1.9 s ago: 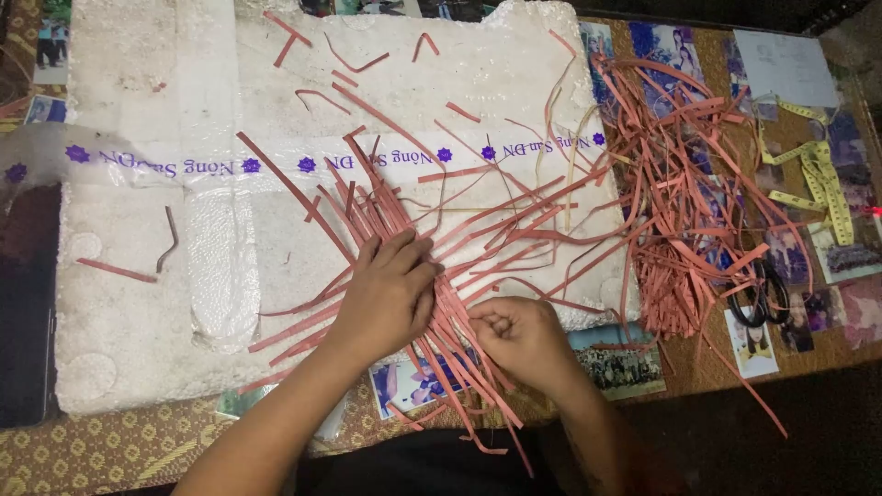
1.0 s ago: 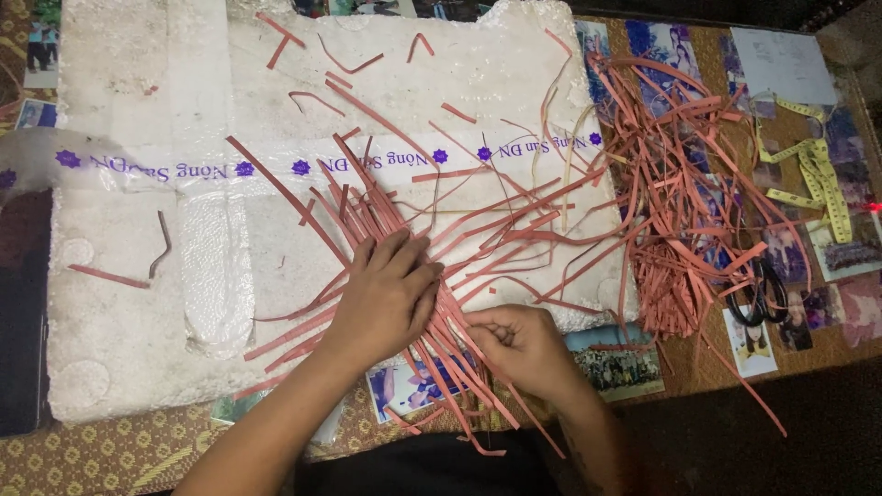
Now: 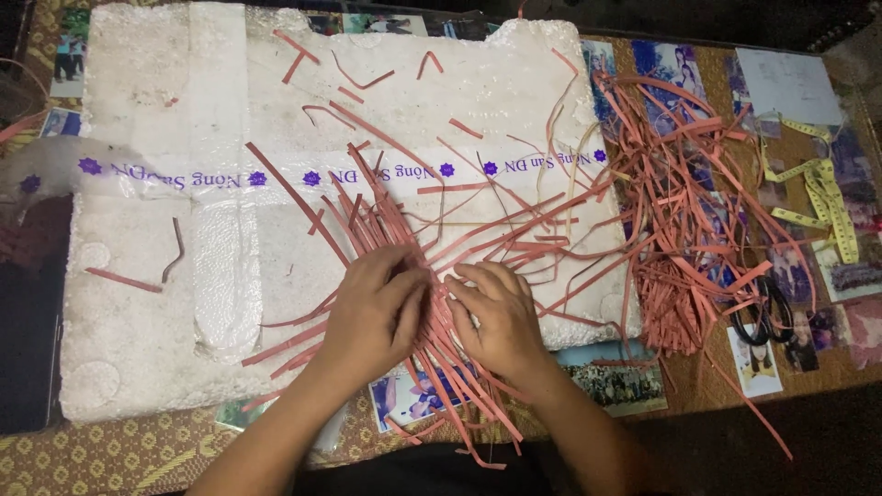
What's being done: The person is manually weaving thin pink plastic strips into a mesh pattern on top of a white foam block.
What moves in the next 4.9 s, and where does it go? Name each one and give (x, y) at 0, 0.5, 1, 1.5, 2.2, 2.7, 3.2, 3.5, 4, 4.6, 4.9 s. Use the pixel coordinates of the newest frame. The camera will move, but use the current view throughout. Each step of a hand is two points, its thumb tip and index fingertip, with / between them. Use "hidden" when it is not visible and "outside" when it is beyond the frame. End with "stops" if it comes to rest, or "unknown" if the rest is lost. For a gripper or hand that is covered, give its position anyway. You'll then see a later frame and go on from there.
woven mesh of pink strips: (425, 303) (406, 289) (400, 285) (397, 284) (411, 286) (413, 287) (421, 285) stops
left hand: (422, 288)/(428, 279) (404, 293)/(384, 256) (404, 292)/(367, 260) (403, 288)/(370, 269) (407, 288)/(374, 270) (412, 285)/(378, 271) (411, 285)/(380, 273) (410, 285)/(379, 272) (424, 295)/(408, 269) (421, 296)/(429, 260) (422, 297)/(439, 263)
right hand: (455, 301)/(446, 285) (419, 251)/(401, 241) (422, 256)/(401, 244) (419, 255)/(406, 249) (444, 240)/(418, 232) (445, 237)/(422, 227) (478, 208)/(473, 195) (522, 208)/(513, 203) (431, 243)/(429, 242) (460, 253)/(458, 242) (462, 307)/(461, 292)

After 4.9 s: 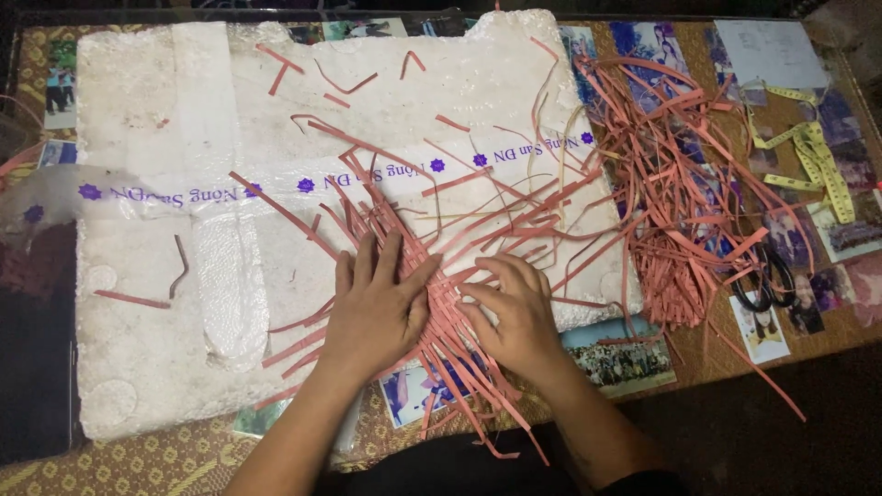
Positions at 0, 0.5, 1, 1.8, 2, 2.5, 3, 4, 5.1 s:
long pink plastic strip: hidden hidden hidden (683, 201) (737, 179) (846, 108) (879, 71) (662, 151) (429, 366)
left hand: (422, 297)/(437, 263) (424, 294)/(445, 271) (428, 299)/(443, 275) (428, 301)/(441, 268) (428, 301)/(441, 269) (429, 304)/(441, 270) (428, 299)/(442, 269) (402, 276)/(440, 280) (340, 370)/(354, 331)
right hand: (463, 305)/(461, 290) (463, 301)/(457, 291) (490, 323)/(483, 308) (671, 197)/(682, 200) (745, 166)/(746, 176) outside outside (750, 123)/(748, 128) (502, 368)/(492, 350)

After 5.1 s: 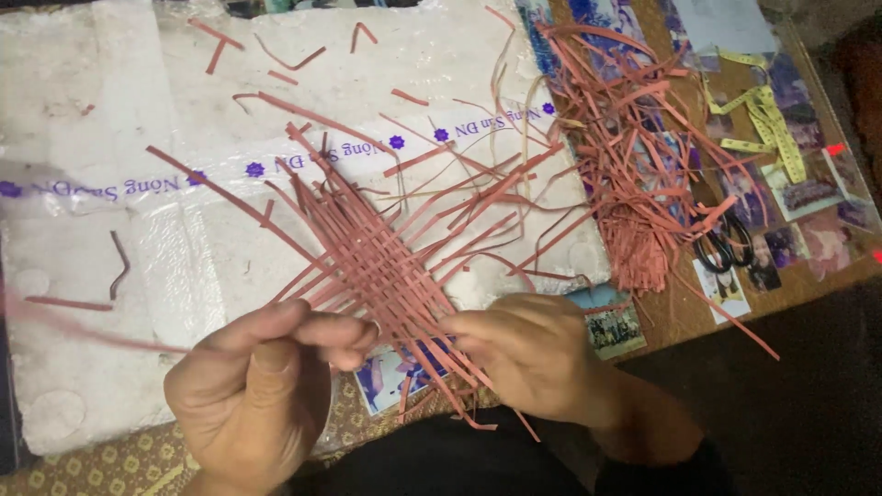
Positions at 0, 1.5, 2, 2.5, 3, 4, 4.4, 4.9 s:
long pink plastic strip: (379, 340) (393, 436) (385, 433) (388, 434) (407, 414) (399, 424) (392, 421) (377, 419)
left hand: (280, 350)/(295, 309) (383, 339)/(382, 313) (382, 332)/(381, 315) (373, 327)/(376, 318) (373, 343)/(388, 309) (365, 345)/(386, 311) (366, 341)/(387, 311) (403, 310)/(405, 286)
right hand: (459, 338)/(446, 320) (439, 284)/(426, 282) (437, 291)/(413, 295) (432, 291)/(417, 293) (449, 284)/(441, 285) (456, 276)/(438, 284) (437, 283)/(427, 274) (435, 280)/(416, 273)

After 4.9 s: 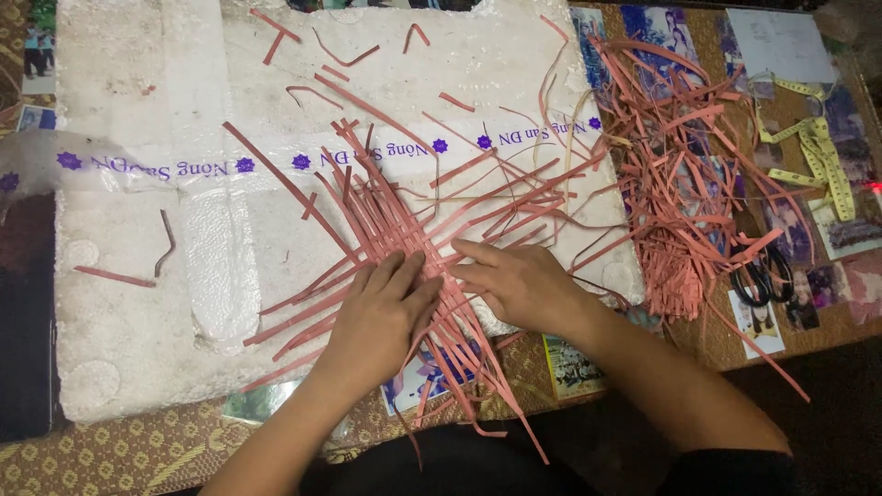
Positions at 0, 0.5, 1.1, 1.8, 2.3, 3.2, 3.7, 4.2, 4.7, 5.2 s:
long pink plastic strip: (401, 413) (570, 367) (613, 390) (541, 291) (537, 298) (532, 305) (530, 315) (520, 306) (513, 308) (510, 298)
left hand: (434, 307)/(437, 284) (427, 308)/(433, 290) (434, 288)/(436, 248) (435, 286)/(436, 255) (455, 292)/(460, 287) (484, 286)/(481, 277) (470, 285)/(482, 286) (468, 273)/(488, 276) (467, 260)/(472, 246) (457, 268)/(470, 260)
right hand: (469, 281)/(450, 272) (576, 303)/(563, 274) (632, 311)/(621, 278) (531, 295)/(522, 268) (530, 314)/(518, 284) (541, 316)/(526, 315) (549, 341)/(536, 324) (527, 318)/(511, 303) (525, 329)/(512, 305) (514, 313)/(503, 285)

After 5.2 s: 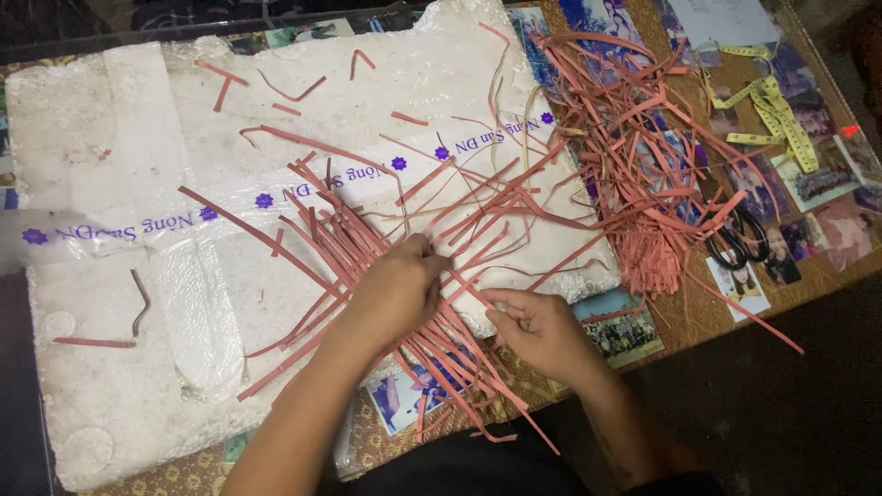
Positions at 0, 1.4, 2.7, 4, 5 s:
long pink plastic strip: (491, 306) (498, 289) (479, 285) (475, 290) (458, 281)
left hand: (436, 285)/(448, 273) (442, 282)/(443, 272) (408, 242)/(418, 238) (415, 255)/(434, 255) (400, 239)/(409, 222)
right hand: (496, 321)/(482, 295) (501, 305)/(493, 280) (492, 296)/(475, 277) (487, 309)/(475, 295) (467, 295)/(462, 284)

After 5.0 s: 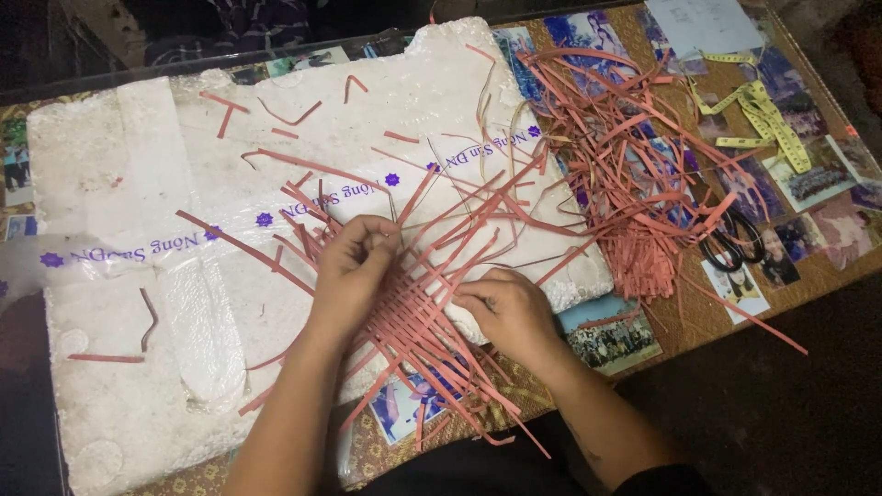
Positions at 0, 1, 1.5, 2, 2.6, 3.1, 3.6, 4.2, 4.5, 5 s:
long pink plastic strip: (451, 288) (446, 283) (448, 286) (424, 270) (419, 261) (414, 256) (412, 254) (407, 253) stops
left hand: (390, 249)/(399, 232) (388, 266)/(393, 256) (400, 247)/(405, 251) (386, 246)/(397, 248) (390, 248)/(397, 249) (385, 260)/(384, 253) (389, 258)/(395, 244) (385, 260)/(391, 255) (376, 255)/(391, 255) (384, 250)/(384, 242)
right hand: (459, 302)/(454, 291) (456, 298)/(465, 291) (452, 299)/(459, 291) (418, 255)/(417, 250) (415, 259)/(412, 259) (415, 259)/(412, 261) (414, 260)/(413, 260) (412, 258)/(412, 259) (413, 261)/(414, 265) (410, 254)/(407, 256)

